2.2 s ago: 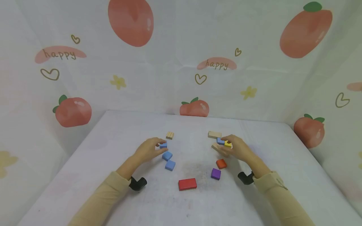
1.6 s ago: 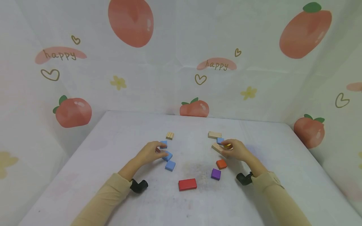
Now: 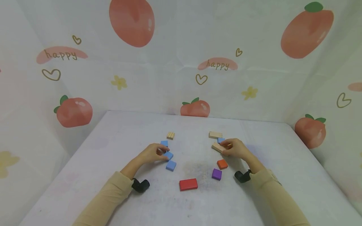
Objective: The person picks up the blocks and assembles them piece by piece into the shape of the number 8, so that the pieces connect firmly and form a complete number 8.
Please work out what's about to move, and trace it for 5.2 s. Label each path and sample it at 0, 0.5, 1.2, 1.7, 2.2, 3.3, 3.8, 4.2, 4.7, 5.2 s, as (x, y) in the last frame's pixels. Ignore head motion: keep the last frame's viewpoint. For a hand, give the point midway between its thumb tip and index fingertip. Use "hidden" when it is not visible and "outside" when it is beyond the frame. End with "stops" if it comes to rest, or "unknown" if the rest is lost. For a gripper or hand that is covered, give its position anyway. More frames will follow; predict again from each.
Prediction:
long plain wooden block: (219, 149) (218, 148) (214, 146) (208, 145) (203, 147) (196, 150) stops
right hand: (220, 150) (219, 148) (215, 147) (208, 147) (203, 148) (196, 151) (196, 151) (199, 151) (201, 152) (201, 152)

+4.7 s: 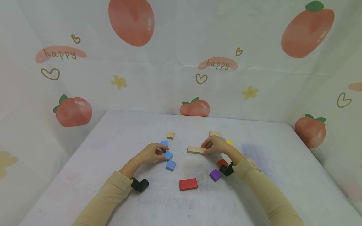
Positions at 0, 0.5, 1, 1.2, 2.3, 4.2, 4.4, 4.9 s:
blue square block: (168, 155) (168, 155) (169, 153) (170, 149) (182, 143) stops
left hand: (165, 156) (165, 156) (165, 154) (167, 150) (180, 144) stops

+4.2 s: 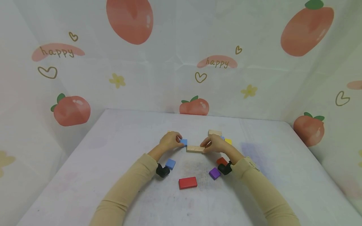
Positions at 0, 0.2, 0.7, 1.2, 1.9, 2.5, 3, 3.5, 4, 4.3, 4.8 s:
blue square block: (164, 143) (164, 143) (164, 143) (164, 143) (164, 143) (164, 143) (164, 143) (164, 142) (167, 143) (170, 145) (176, 149)
left hand: (181, 143) (181, 143) (180, 141) (172, 138) (161, 141) (160, 143) (159, 144) (160, 143) (163, 144) (166, 146) (172, 149)

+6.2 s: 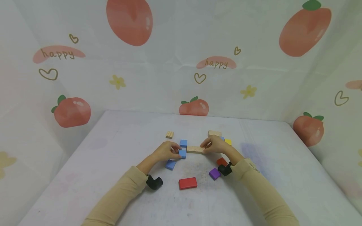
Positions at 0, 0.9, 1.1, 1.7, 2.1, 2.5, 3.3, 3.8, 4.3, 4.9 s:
right hand: (201, 151) (201, 151) (201, 151) (201, 151) (200, 151) (200, 151) (213, 145) (221, 148) (222, 159) (223, 164)

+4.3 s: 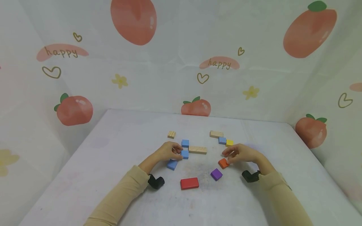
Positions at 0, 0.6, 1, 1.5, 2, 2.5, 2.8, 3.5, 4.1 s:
orange square block: (223, 163) (223, 163) (224, 163) (224, 163) (223, 161) (220, 157) (218, 154) (213, 147) (210, 145)
right hand: (224, 160) (225, 164) (225, 165) (225, 165) (224, 163) (221, 160) (220, 156) (215, 149) (211, 146)

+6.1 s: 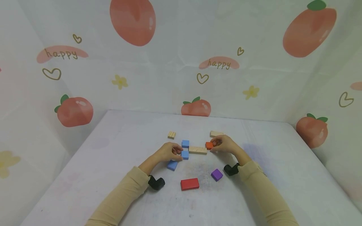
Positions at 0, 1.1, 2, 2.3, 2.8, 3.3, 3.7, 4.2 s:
right hand: (210, 148) (219, 146) (232, 145) stops

